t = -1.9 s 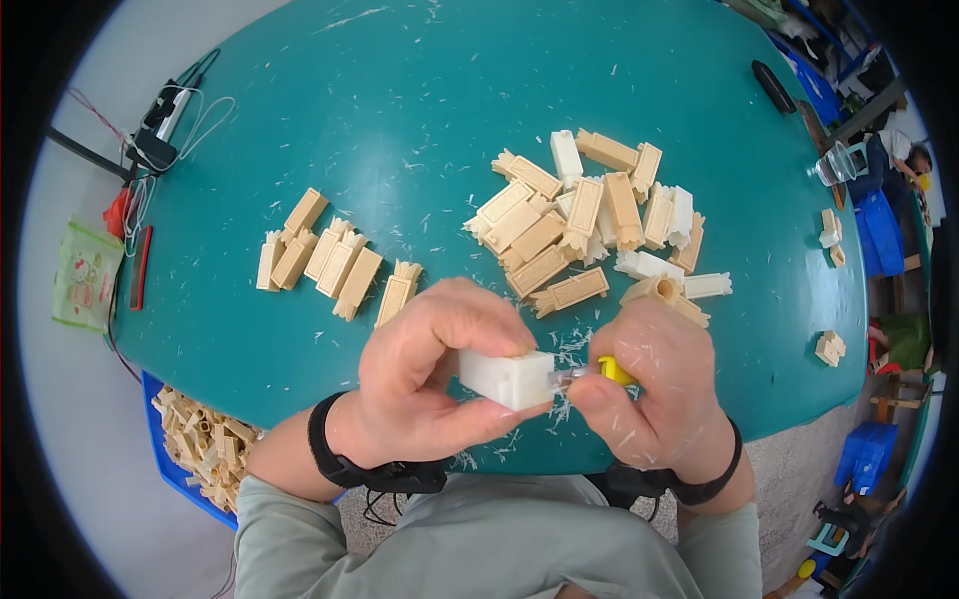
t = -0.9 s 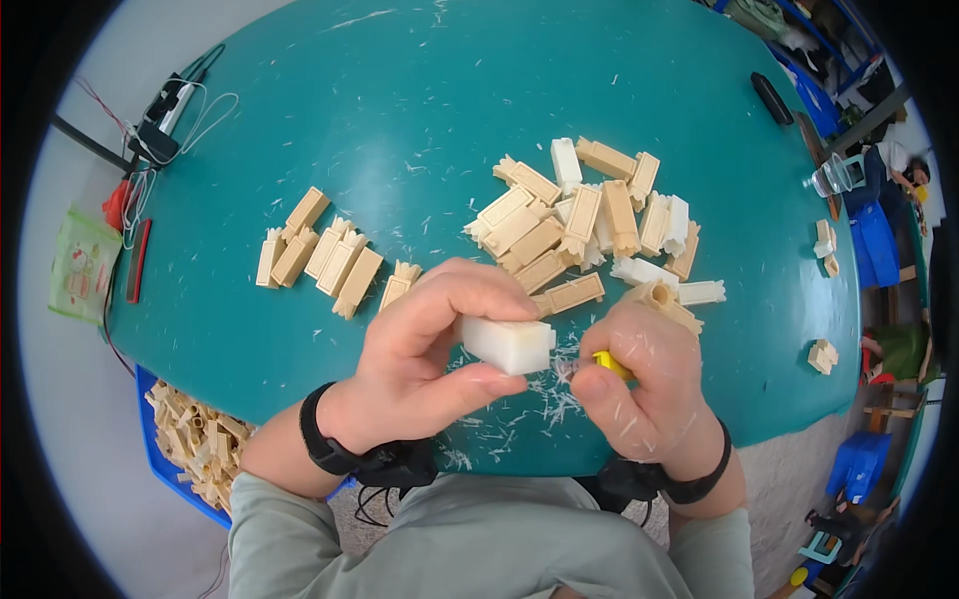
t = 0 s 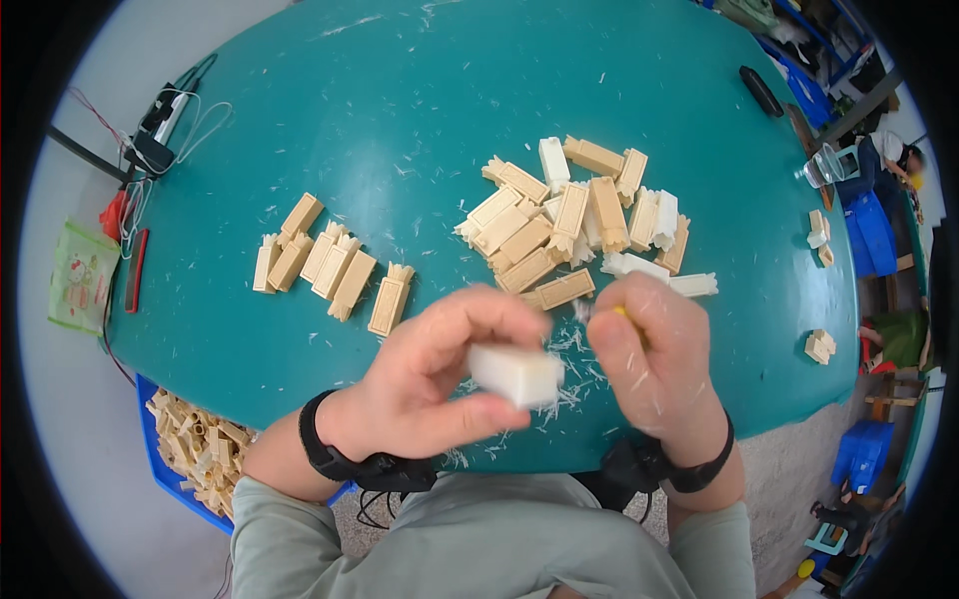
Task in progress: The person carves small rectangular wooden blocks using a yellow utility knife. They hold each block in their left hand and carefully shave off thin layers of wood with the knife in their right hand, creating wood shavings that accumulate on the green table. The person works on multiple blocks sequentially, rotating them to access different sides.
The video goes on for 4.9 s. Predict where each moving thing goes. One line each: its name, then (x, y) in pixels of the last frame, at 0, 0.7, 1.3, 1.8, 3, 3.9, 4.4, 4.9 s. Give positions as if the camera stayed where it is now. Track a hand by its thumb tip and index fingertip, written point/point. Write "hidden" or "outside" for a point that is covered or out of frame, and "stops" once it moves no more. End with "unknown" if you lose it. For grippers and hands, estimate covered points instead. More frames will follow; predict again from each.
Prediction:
yellow utility knife: (619, 314) (595, 349) (618, 316) (703, 265) (651, 300) (651, 343) (662, 355) (597, 353)
white rectangular block: (515, 373) (506, 345) (527, 395) hidden (402, 277) stops
beige rectangular block: (635, 289) (635, 289) (635, 289) (645, 281) (545, 294) (559, 295) (566, 277) (559, 269)
left hand: (524, 424)/(532, 334) (515, 367)/(505, 318) (525, 395)/(531, 364) (444, 293)/(452, 259) (540, 337)/(545, 241) (511, 333)/(511, 283) (516, 340)/(510, 304) (524, 360)/(517, 328)
right hand: (574, 326)/(602, 326) (549, 362)/(582, 354) (574, 313)/(597, 324) (653, 265)/(688, 239) (569, 335)/(578, 285) (568, 335)/(588, 277) (583, 376)/(631, 287) (538, 368)/(581, 346)

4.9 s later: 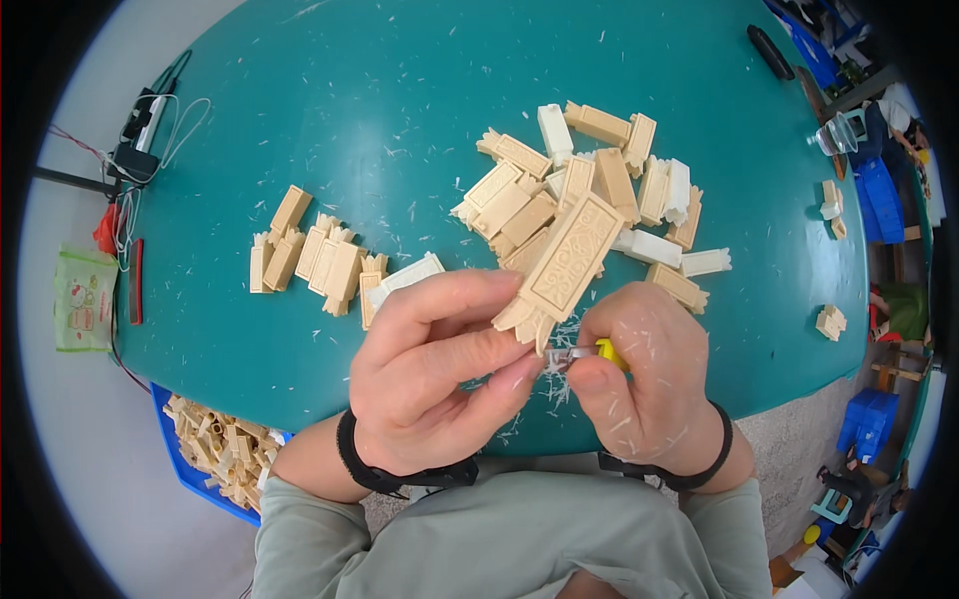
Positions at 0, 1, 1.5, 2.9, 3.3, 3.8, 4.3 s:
yellow utility knife: (607, 352) (637, 334) (636, 361) (602, 350) (607, 350) (629, 343) (625, 317)
beige rectangular block: (565, 267) (567, 275) (539, 329) (501, 346) (509, 355) (518, 370) (543, 425)
left hand: (530, 362)/(521, 336) (524, 353)/(514, 337) (554, 362)/(555, 272) (537, 366)/(481, 323) (536, 381)/(503, 327) (542, 411)/(525, 340) (551, 454)/(560, 403)
right hand: (544, 370)/(590, 342) (575, 357)/(613, 319) (562, 375)/(575, 289) (547, 370)/(593, 351) (550, 367)/(601, 348) (579, 369)/(620, 347) (577, 331)/(619, 322)

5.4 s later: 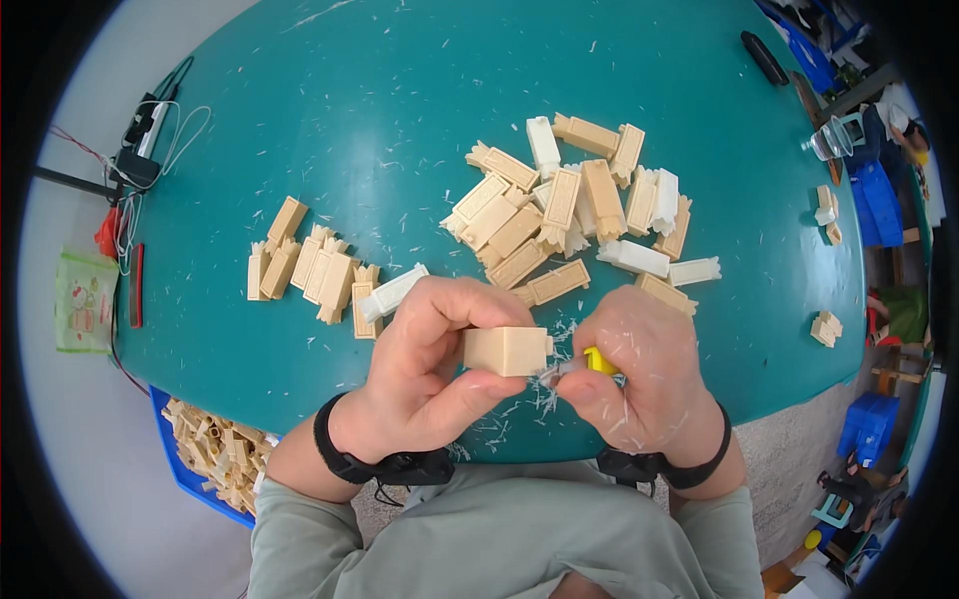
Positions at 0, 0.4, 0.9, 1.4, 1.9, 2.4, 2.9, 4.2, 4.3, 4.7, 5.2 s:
yellow utility knife: (596, 359) (608, 339) (605, 322) (616, 346) (619, 355) (675, 307) (688, 297) (594, 345) stops
beige rectangular block: (505, 350) (507, 358) (512, 346) (493, 325) (537, 360) (454, 310) (383, 295) stops
beige rectangular block: (553, 283) (553, 283) (553, 283) (553, 283) (553, 283) (553, 283) (565, 281) (483, 309) (482, 310) (489, 318) (491, 331)
left hand: (515, 391)/(502, 323) (509, 413)/(503, 346) (525, 394)/(514, 312) (506, 359)/(449, 272) (533, 386)/(540, 291) (466, 341)/(456, 288) (543, 326)/(562, 280) (520, 349)/(491, 283) (521, 350)/(489, 285) (524, 360)/(480, 295) (523, 367)/(479, 305)
right hand: (540, 390)/(589, 357) (555, 353)/(601, 338) (579, 335)/(603, 341) (550, 367)/(586, 342) (555, 369)/(575, 344) (613, 294)/(632, 290) (628, 277)/(648, 278) (543, 365)/(579, 345) (543, 365)/(580, 345) (538, 367)/(580, 346) (535, 368)/(581, 345)

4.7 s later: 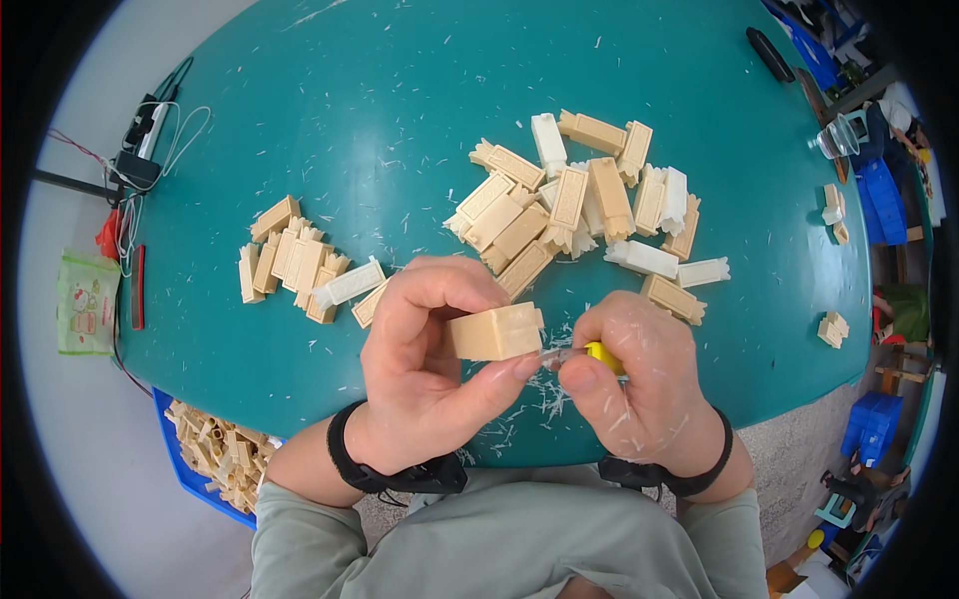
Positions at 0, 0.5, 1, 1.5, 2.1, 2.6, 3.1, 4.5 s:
yellow utility knife: (599, 353) (599, 355) (607, 341) (612, 324) (600, 351) (602, 357) (605, 352) (634, 356)
beige rectangular block: (496, 332) (497, 344) (512, 364) (511, 328) (496, 339) (504, 349) (511, 363) (545, 365)
left hand: (531, 367)/(484, 301) (530, 374)/(484, 312) (537, 393)/(503, 330) (542, 364)/(536, 278) (526, 362)/(494, 301) (530, 379)/(487, 323) (532, 389)/(497, 333) (531, 390)/(545, 289)
right hand: (545, 375)/(588, 352) (542, 375)/(589, 350) (553, 356)/(599, 338) (570, 336)/(600, 334) (547, 369)/(590, 348) (545, 375)/(592, 352) (547, 364)/(598, 344) (573, 357)/(591, 331)

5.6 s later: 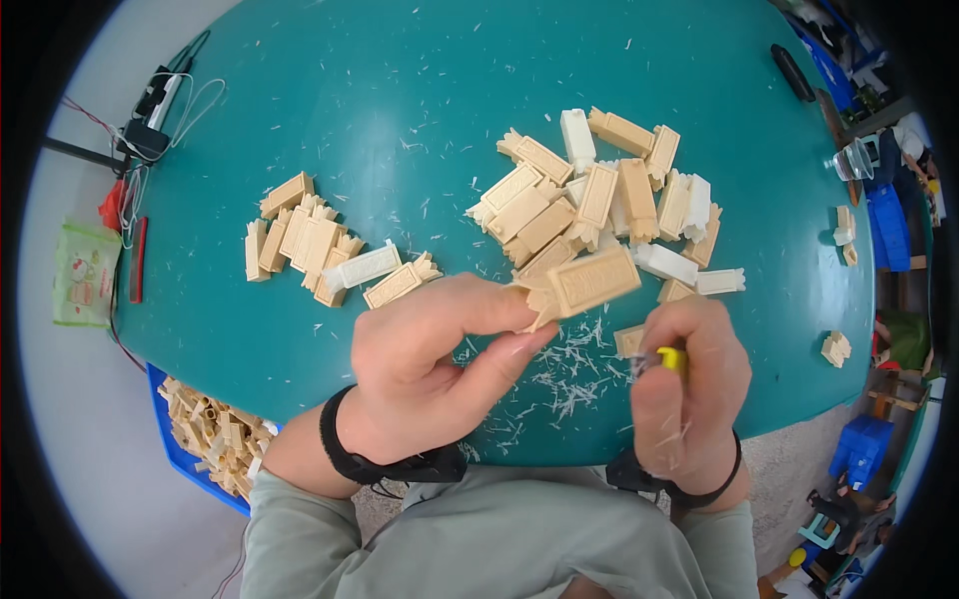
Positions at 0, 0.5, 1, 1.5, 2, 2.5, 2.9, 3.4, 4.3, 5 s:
yellow utility knife: (670, 359) (624, 355) (618, 357) (642, 342) (676, 291) (689, 326) (666, 355) (640, 356) (615, 363) (617, 370)
beige rectangular block: (584, 285) (601, 273) (591, 271) (595, 302) (490, 284) (422, 273) stops
beige rectangular block: (545, 261) (545, 261) (545, 261) (545, 261) (545, 261) (599, 323) (586, 356) (547, 296) (580, 282) (575, 290)
left hand: (528, 334)/(527, 308) (546, 349)/(548, 321) (542, 347)/(541, 323) (541, 338)/(541, 313) (506, 281)/(502, 261) (556, 348)/(575, 251) (567, 387)/(598, 283) (548, 324)/(527, 254) (542, 342)/(538, 334) (539, 360)/(531, 352)
right hand: (612, 376)/(651, 338) (563, 370)/(610, 347) (555, 368)/(605, 354) (590, 351)/(625, 341) (660, 288)/(668, 303) (624, 331)/(652, 299) (585, 369)/(622, 309) (601, 375)/(618, 358) (560, 381)/(599, 366) (555, 386)/(605, 368)

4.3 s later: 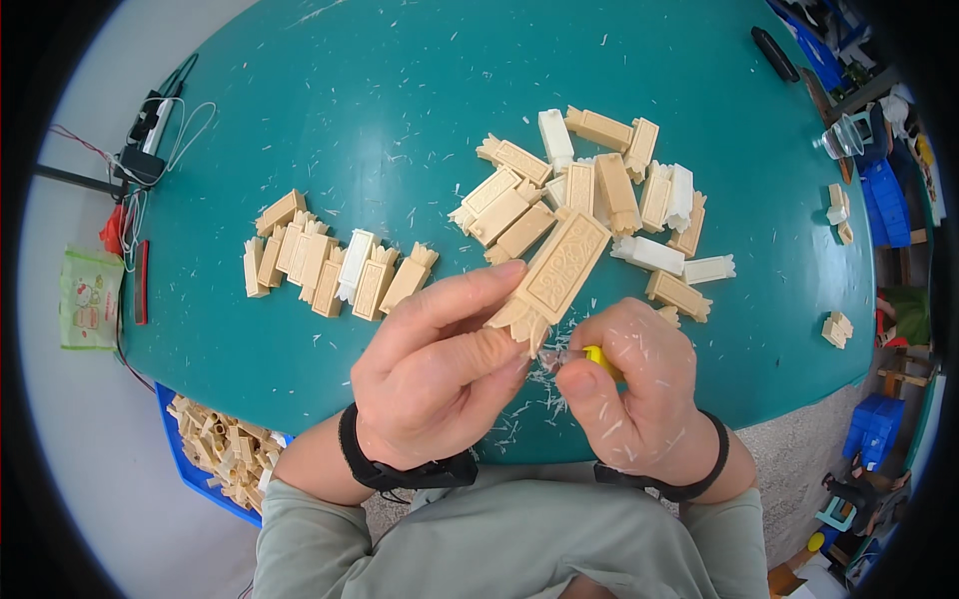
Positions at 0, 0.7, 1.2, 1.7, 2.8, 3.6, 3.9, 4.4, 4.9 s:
yellow utility knife: (598, 356) (599, 363) (595, 365) (595, 363) (671, 334) (604, 352) (601, 353) (607, 356) (634, 315)
beige rectangular block: (554, 279) (550, 287) (546, 282) (545, 283) (560, 295) (500, 337) (499, 340) (509, 358) (534, 394)
left hand: (525, 340)/(516, 332) (523, 357)/(510, 349) (517, 354)/(506, 342) (516, 357)/(505, 347) (527, 327)/(527, 248) (521, 352)/(484, 298) (525, 360)/(480, 313) (521, 374)/(487, 331) (543, 414)/(530, 370)
right hand: (542, 376)/(583, 360) (538, 382)/(588, 362) (538, 385)/(591, 367) (533, 382)/(589, 363) (589, 324)/(614, 282) (550, 372)/(592, 349) (547, 370)/(592, 350) (545, 371)/(598, 353) (585, 329)/(622, 324)

